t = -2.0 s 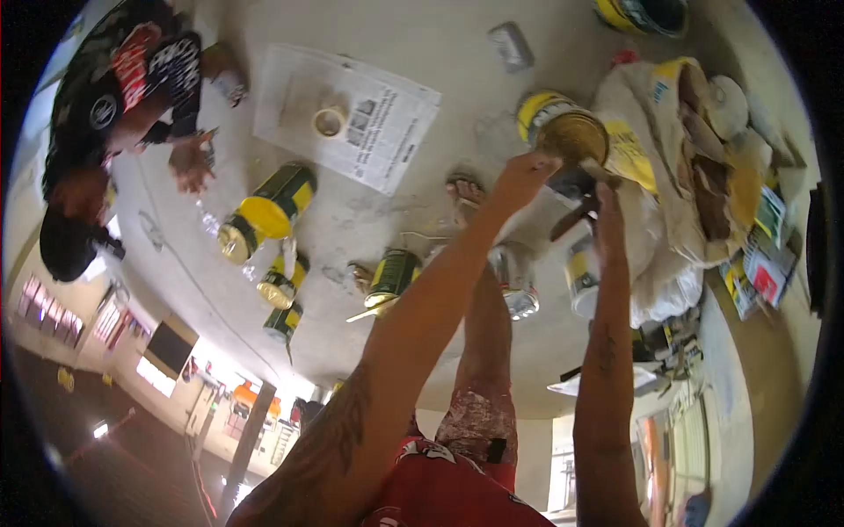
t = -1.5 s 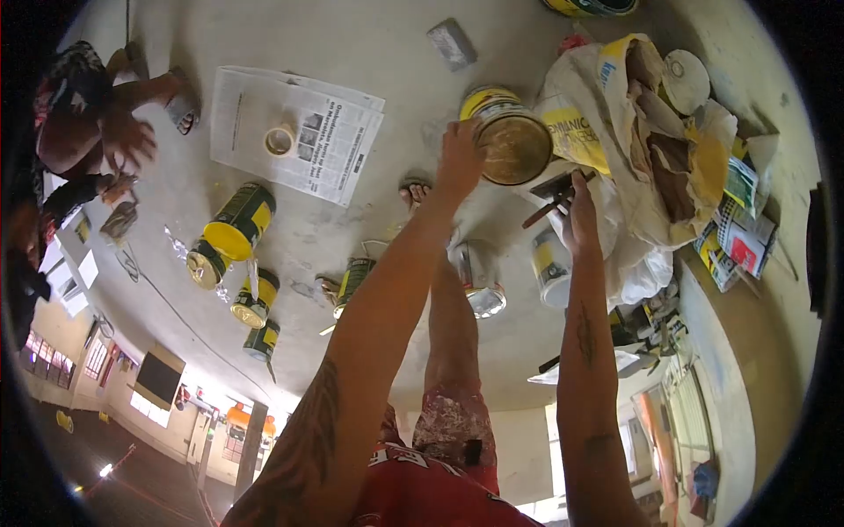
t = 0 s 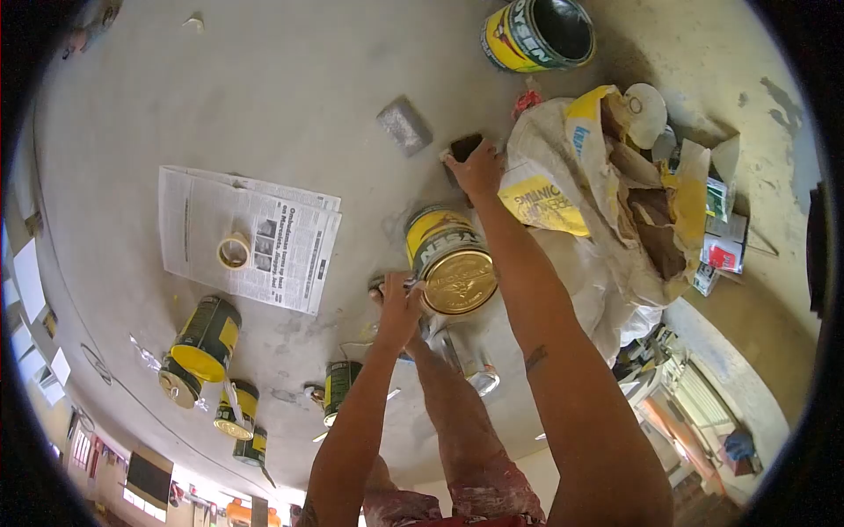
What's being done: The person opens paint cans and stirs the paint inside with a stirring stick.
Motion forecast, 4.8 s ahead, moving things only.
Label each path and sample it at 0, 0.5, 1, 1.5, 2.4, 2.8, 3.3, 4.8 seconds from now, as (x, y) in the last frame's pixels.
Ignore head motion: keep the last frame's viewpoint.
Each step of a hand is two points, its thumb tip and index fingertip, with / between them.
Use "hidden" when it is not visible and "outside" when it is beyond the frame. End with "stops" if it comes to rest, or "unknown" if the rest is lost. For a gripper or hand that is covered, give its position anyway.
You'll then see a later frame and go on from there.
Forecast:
green and yellow can of white paint: (448, 256) (448, 257) (452, 259) (391, 409) outside (289, 475) (281, 451) (273, 440)
round gold paint can lid: (460, 281) (459, 280) (461, 280) (428, 465) outside (288, 483) (281, 458) (270, 451)
bunch of dark flat scrapers: (466, 150) (459, 151) (438, 171) stops
cut-open can with attached silver top: (251, 445) (251, 445) (251, 445) (251, 445) (251, 445) (251, 445) (251, 445) (275, 421)
left hand: (419, 287)/(411, 275) (421, 287)/(410, 278) (424, 288)/(409, 276) (380, 485)/(351, 462) outside (294, 493)/(303, 482) (276, 487)/(275, 472) (295, 463)/(296, 457)
right hand: (444, 160)/(484, 144) (444, 162)/(483, 139) (492, 239)/(472, 249) (450, 473)/(451, 443) outside (268, 486)/(269, 477) (267, 460)/(263, 453) (256, 452)/(251, 448)

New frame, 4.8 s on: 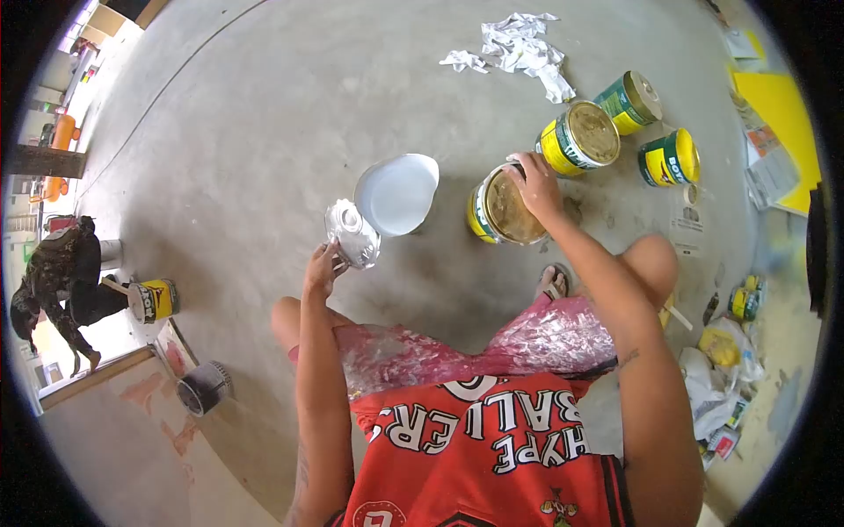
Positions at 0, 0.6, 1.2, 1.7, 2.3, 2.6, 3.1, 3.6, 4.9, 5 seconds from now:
green and yellow can of white paint: (505, 206) (505, 206) (511, 206) (507, 197) (507, 199) (507, 197) (475, 195) (464, 199) stops
round gold paint can lid: (516, 204) (507, 214) (521, 210) (563, 199) (544, 235) (537, 248) stops
left hand: (334, 239)/(341, 241) (467, 232)/(445, 199) (514, 218)/(472, 186) (489, 207)/(468, 186) (494, 242)/(468, 198) (503, 234)/(468, 175) (485, 234)/(448, 200) (450, 224)/(430, 205) (436, 217)/(435, 208) (435, 217)/(435, 208)
right hand: (506, 168)/(514, 159) (497, 177)/(502, 168) (515, 151)/(520, 155) (627, 167)/(603, 188) (549, 232)/(554, 243) (548, 197)/(534, 191) (499, 153)/(487, 140) (443, 140)/(455, 139) (413, 137)/(436, 134) (411, 137)/(435, 133)

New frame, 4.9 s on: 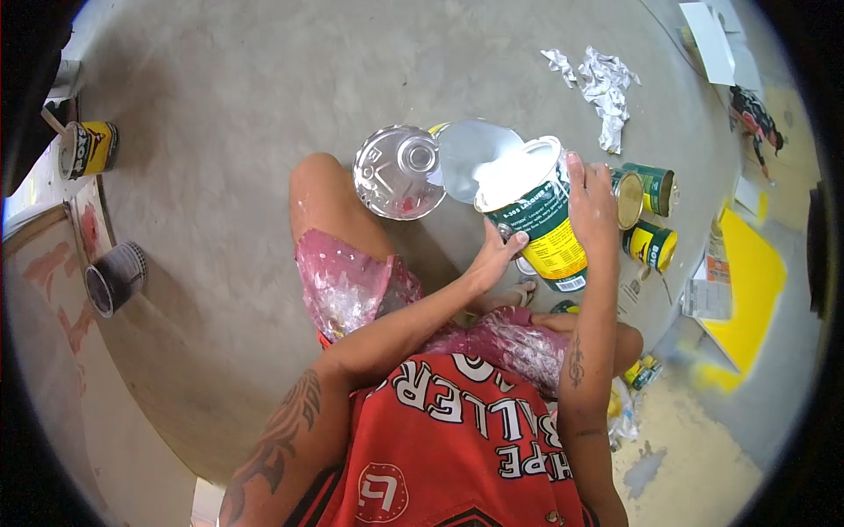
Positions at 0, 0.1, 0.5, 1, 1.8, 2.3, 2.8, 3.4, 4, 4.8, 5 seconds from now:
green and yellow can of white paint: (534, 215) (534, 215) (534, 216) (535, 215) (533, 226) (534, 229) (533, 239) (534, 236) stops
left hand: (525, 232)/(498, 204) (525, 232)/(499, 204) (525, 232)/(500, 203) (526, 233)/(499, 202) (517, 259)/(491, 209) stops
right hand: (574, 159)/(573, 158) (573, 158)/(572, 157) (573, 157)/(572, 156) (572, 156)/(572, 155) (590, 206)/(579, 194) (605, 199)/(590, 207) (519, 194)/(493, 181) (533, 188)/(510, 177) (564, 183)/(554, 174) (558, 166)/(562, 166) (529, 147)/(539, 160)

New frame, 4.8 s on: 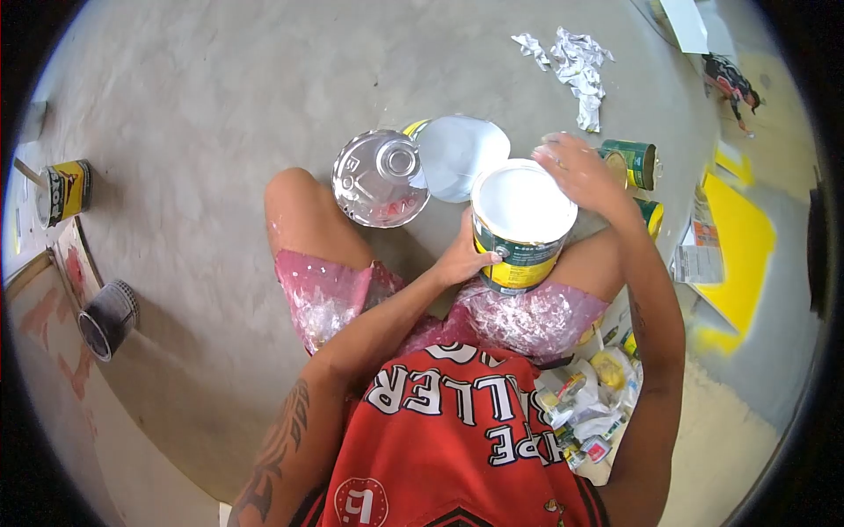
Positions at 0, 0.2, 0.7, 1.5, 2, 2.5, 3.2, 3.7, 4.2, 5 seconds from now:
green and yellow can of white paint: (521, 225) (523, 225) (522, 226) (536, 231) (551, 180) stops
round gold paint can lid: (519, 247) (519, 247) (519, 247) (519, 247) (519, 247) (524, 238) (590, 270) (597, 201) (596, 200) (576, 194)
left hand: (507, 259)/(483, 201) (505, 258)/(481, 199) (504, 258)/(482, 199) (523, 278)/(498, 199) (541, 222)/(549, 169) (510, 239)/(500, 219) (539, 247)/(540, 235) (497, 246)/(502, 237) (565, 236)/(578, 221) (558, 226)/(570, 207)
right hand: (540, 159)/(544, 157) (507, 140)/(518, 152) (484, 160)/(485, 157) (618, 248)/(600, 222) (611, 205)/(599, 186) (535, 251)/(536, 249) (598, 278)/(599, 276) (574, 223)/(586, 218) (579, 218)/(588, 198) (633, 246)/(627, 237)

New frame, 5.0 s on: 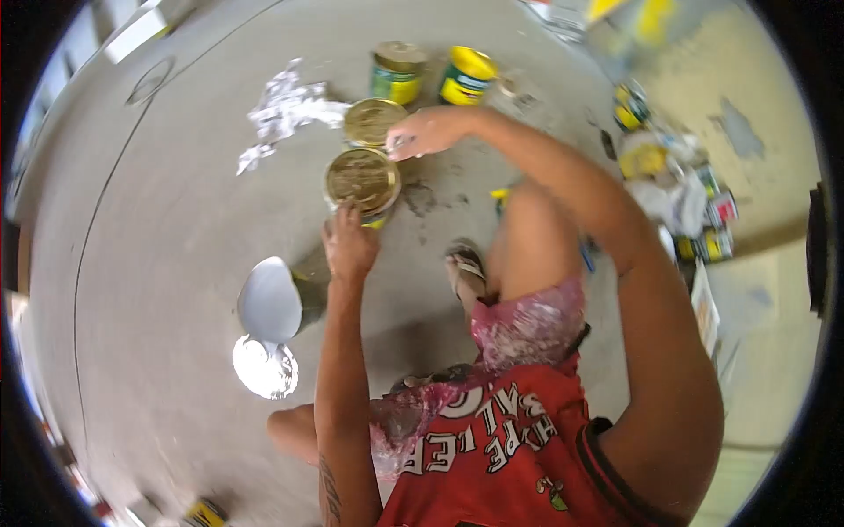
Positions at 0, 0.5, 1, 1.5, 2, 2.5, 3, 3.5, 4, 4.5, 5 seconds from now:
yellow-coated stirring stick: (502, 194) (502, 194) (502, 194) (569, 163) (562, 172) (368, 143) (343, 170) (343, 170) hidden hidden hidden
green and yellow lacquer thinner can: (532, 197) (532, 197) (532, 197) (543, 191) (540, 196) (533, 197) (453, 262) (355, 317) (347, 311) (341, 302) (338, 291)
left hand: (366, 229)/(356, 206) (368, 229)/(362, 204) (455, 236)/(464, 212) (524, 188)/(518, 169) (515, 187)/(508, 179) (351, 200)/(340, 197) (339, 289)/(340, 279) (334, 321)/(351, 295) (342, 317)/(351, 295) (344, 310)/(353, 284) (344, 305)/(350, 279)
right hand: (393, 158)/(396, 153) (553, 332)/(540, 320) (589, 232)/(592, 213) (559, 225)/(554, 194) (558, 221)/(552, 197) (563, 222)/(549, 192) (518, 268)/(470, 259) (358, 352)/(300, 343) (321, 341)/(289, 321) (283, 350)/(267, 325) (234, 327)/(253, 304)

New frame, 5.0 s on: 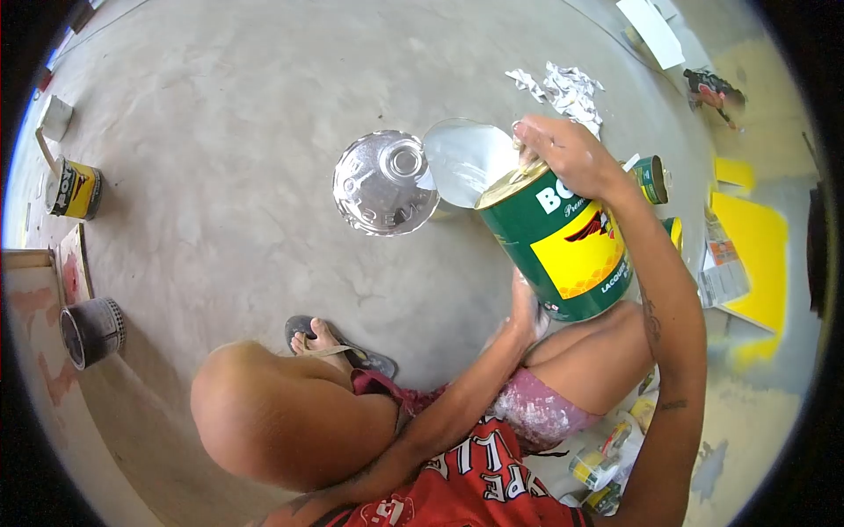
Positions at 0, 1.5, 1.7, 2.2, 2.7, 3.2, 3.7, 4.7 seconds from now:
green and yellow lacquer thinner can: (557, 240) (588, 240) (587, 241) (590, 239) (591, 239) (591, 239) (588, 237) (590, 230)
right hand: (518, 130)/(525, 147) (571, 124)/(567, 141) (570, 126)/(567, 136) (570, 126)/(564, 130) (570, 125)/(567, 134) (574, 121)/(578, 141) (573, 122)/(570, 133) (563, 118)/(572, 147)

